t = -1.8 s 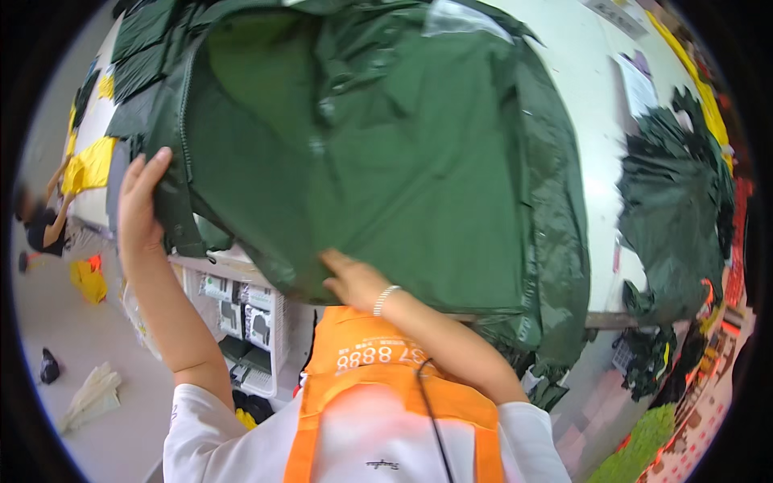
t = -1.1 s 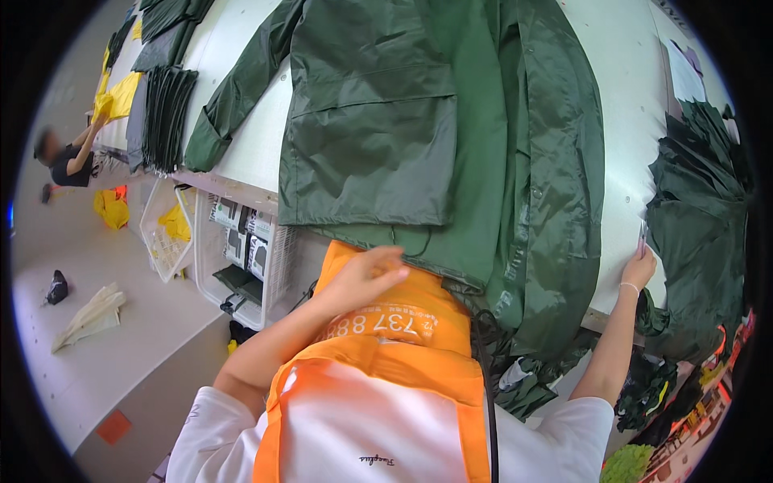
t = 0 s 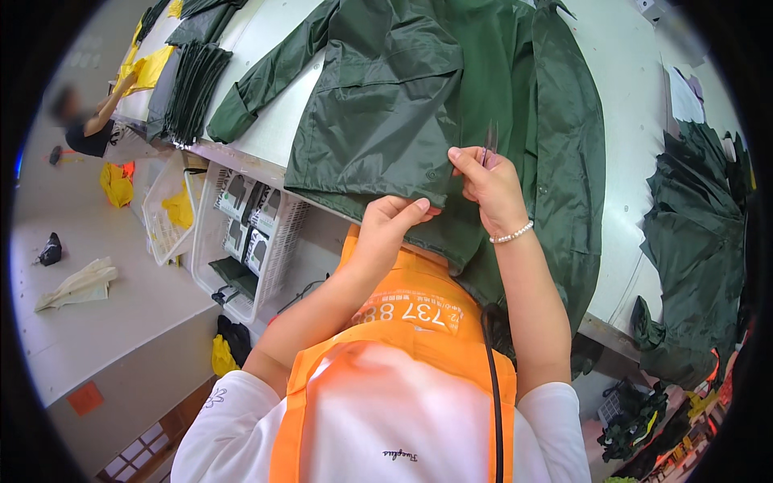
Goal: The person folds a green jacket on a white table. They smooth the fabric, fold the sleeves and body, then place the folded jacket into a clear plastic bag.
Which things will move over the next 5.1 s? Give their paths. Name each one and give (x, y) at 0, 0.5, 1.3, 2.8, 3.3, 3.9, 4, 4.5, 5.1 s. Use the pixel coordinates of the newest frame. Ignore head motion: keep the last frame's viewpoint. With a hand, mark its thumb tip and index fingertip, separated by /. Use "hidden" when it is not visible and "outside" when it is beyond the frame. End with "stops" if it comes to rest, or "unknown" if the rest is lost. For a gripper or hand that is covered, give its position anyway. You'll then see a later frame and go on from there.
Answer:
dark green rain jacket: (447, 121) (448, 115) (414, 100) (355, 62) (371, 67) (328, 62) (326, 60) (296, 59) (291, 65)
small thread snips: (489, 147) (480, 192) hidden (212, 76) (209, 82) (205, 90) (217, 85) (194, 106) (171, 110)
left hand: (421, 201)/(431, 203) (437, 183)/(448, 186) (242, 128)/(226, 137) (267, 118)/(283, 91) (273, 119)/(268, 114) (242, 112)/(234, 112) (232, 107)/(221, 106) (238, 120)/(227, 112) (234, 134)/(217, 124)
right hand: (455, 152)/(454, 164) (472, 195)/(485, 184) (490, 192)/(499, 178) (290, 92)/(294, 93) (334, 100)/(331, 95) (282, 112)/(289, 106) (297, 109)/(298, 107) (248, 136)/(269, 124) (233, 135)/(244, 131)

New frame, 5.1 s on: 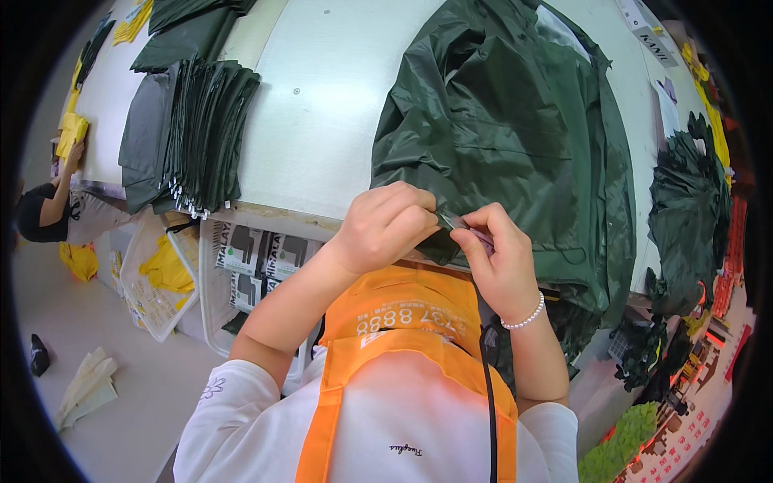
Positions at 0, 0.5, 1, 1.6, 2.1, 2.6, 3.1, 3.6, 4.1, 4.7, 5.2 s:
dark green rain jacket: (507, 145) (541, 160) (548, 168) (589, 185) (628, 197) (639, 194) (635, 189) (686, 217) (589, 173) (612, 208) (616, 202)
small thread snips: (469, 229) (563, 232) (594, 233) (639, 247) (679, 262) (681, 258) (676, 242) (673, 266) (670, 258) (615, 290) (631, 290)
left hand: (429, 224)/(427, 218) (344, 246)/(345, 220) (526, 253)/(536, 214) (481, 243)/(501, 201) (660, 239)/(671, 192) (672, 230)/(665, 225) (672, 233)/(669, 231) (690, 238)/(684, 229) (570, 267)/(568, 263) (590, 285)/(603, 283) (615, 280)/(629, 281)
right hand: (455, 234)/(471, 229) (615, 266)/(613, 264) (594, 232)/(602, 214) (636, 290)/(645, 269) (676, 253)/(665, 255) (677, 253)/(685, 251) (674, 243)/(678, 240) (669, 255)/(663, 256) (666, 247)/(662, 250) (607, 286)/(612, 271) (615, 279)/(624, 266)

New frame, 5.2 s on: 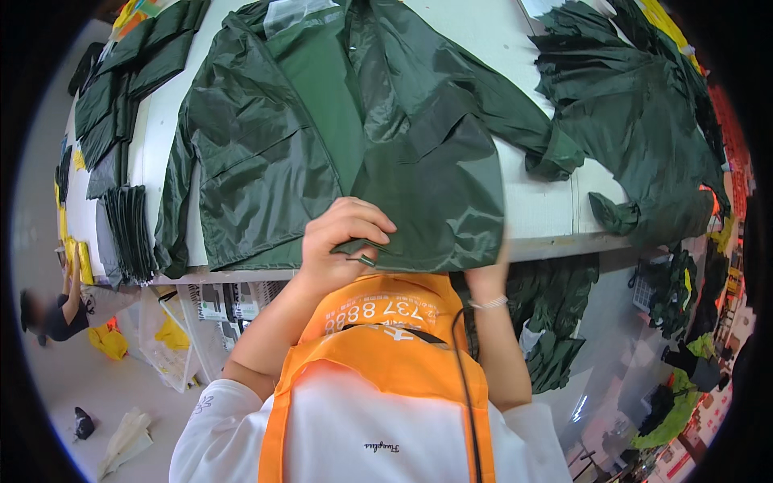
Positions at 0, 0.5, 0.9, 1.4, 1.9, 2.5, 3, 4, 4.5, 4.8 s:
dark green rain jacket: (344, 145) (342, 124) (333, 117) (329, 118) (331, 120) (317, 119) (315, 118) (313, 113) (325, 128) (348, 128)
small thread snips: (495, 241) (475, 235) (451, 234) (465, 206) (448, 226) (442, 220) (438, 221) (469, 207) (487, 194) (587, 197)
left hand: (365, 245)/(379, 240) (399, 241)/(400, 233) (393, 237)/(400, 223) (386, 234)/(394, 217) (389, 235)/(397, 225) (386, 234)/(380, 219) (395, 241)/(389, 223) (222, 185)/(211, 183) (344, 268)/(350, 260) (358, 256)/(351, 230)
right hand: (467, 234)/(489, 208) (438, 250)/(445, 224) (435, 232)/(436, 223) (462, 216)/(460, 194) (442, 226)/(435, 211) (438, 220)/(444, 214) (428, 224)/(438, 217) (453, 204)/(461, 195) (471, 192)/(469, 195) (578, 177)/(589, 185)

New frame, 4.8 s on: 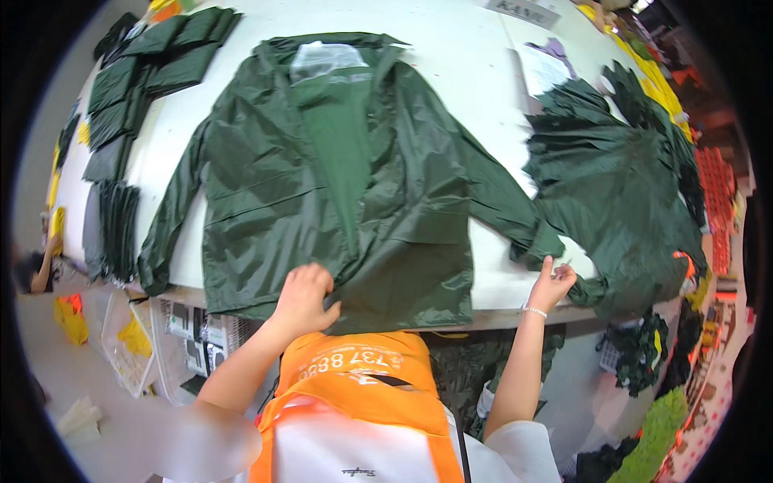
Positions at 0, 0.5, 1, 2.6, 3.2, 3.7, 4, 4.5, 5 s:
dark green rain jacket: (344, 187) (360, 189) (359, 188) (353, 198) (354, 198) (355, 190) (348, 194) (361, 192) (335, 201)
small thread snips: (557, 275) (578, 245) (496, 233) (505, 318) (517, 294) (506, 298) (511, 291) hidden hidden
left hand: (334, 309)/(332, 284) (453, 273)/(444, 239) (410, 247)/(422, 216) (445, 256)/(445, 248) (438, 268)/(440, 267) (448, 284)/(434, 244) (440, 271)/(433, 236) (365, 277)/(362, 263) (283, 290)/(293, 297)
right hand: (550, 257)/(560, 264) (550, 228)/(566, 223) (490, 240)/(478, 223) (494, 306)/(510, 312) (507, 291)/(518, 283) (526, 273)/(504, 289) (483, 279)/(488, 282) (508, 334)/(522, 328) (563, 244)/(573, 236)

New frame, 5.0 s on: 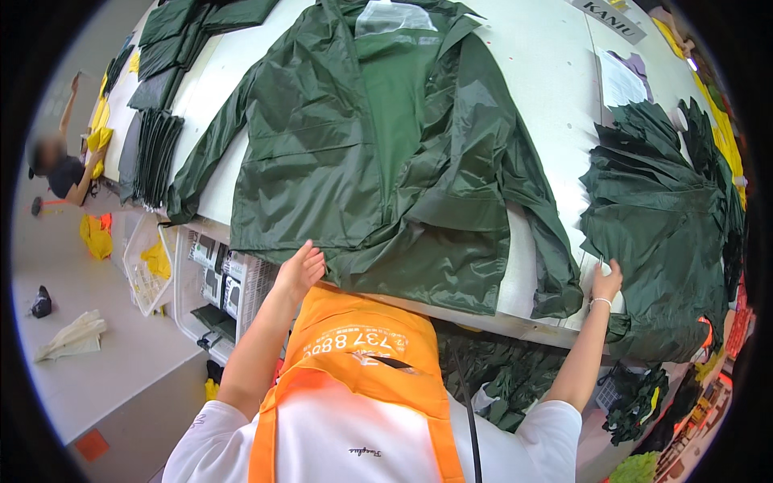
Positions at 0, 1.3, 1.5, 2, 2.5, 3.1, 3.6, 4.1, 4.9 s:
dark green rain jacket: (380, 163) (226, 229) (307, 191) (335, 203) (332, 209) (326, 209) (318, 212) (327, 213) (322, 197)
left hand: (308, 242)/(317, 250) (150, 204)/(151, 195) (281, 275)/(288, 265) (329, 273)/(338, 273) (328, 271)/(330, 274) (301, 272)/(306, 268) (302, 280)/(304, 271) (312, 291)/(308, 278) (306, 305)/(307, 292)
right hand: (601, 266)/(612, 261) (491, 230)/(506, 232) (335, 270)/(343, 276) (357, 286)/(363, 298) (330, 295)/(333, 293) (325, 295)/(326, 296) (316, 290)/(317, 290) stops

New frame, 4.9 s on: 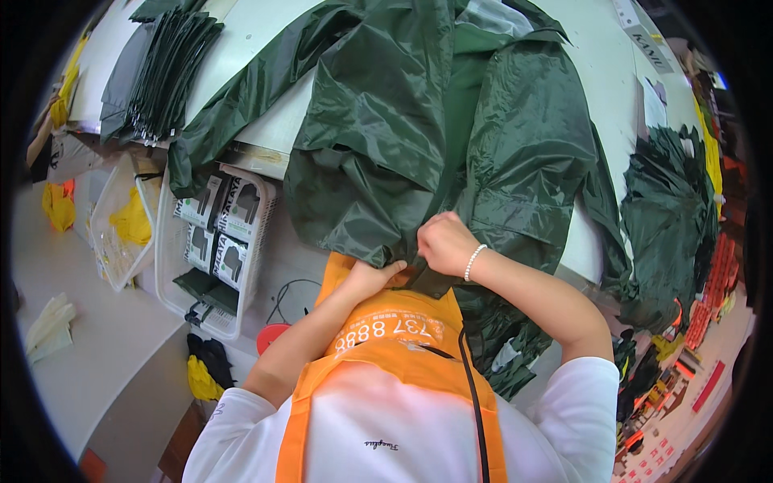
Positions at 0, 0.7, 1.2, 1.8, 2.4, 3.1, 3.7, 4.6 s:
dark green rain jacket: (441, 145) (438, 134) (457, 101) (436, 82) (436, 75) (435, 86) (450, 76) (450, 71)
left hand: (404, 265)/(397, 249) (371, 285)/(356, 282) (431, 56)/(421, 58) (429, 33)/(413, 28) (436, 22)/(433, 28) (346, 75)/(335, 35) (447, 49)/(419, 46) (445, 72)/(418, 77)
right hand: (427, 245)/(432, 247) (492, 13)/(495, 12) (487, 37)/(491, 35) (447, 32)/(448, 30) (438, 30)/(443, 29) (493, 150)/(516, 130) (460, 58)/(468, 56) (452, 47)/(457, 53)

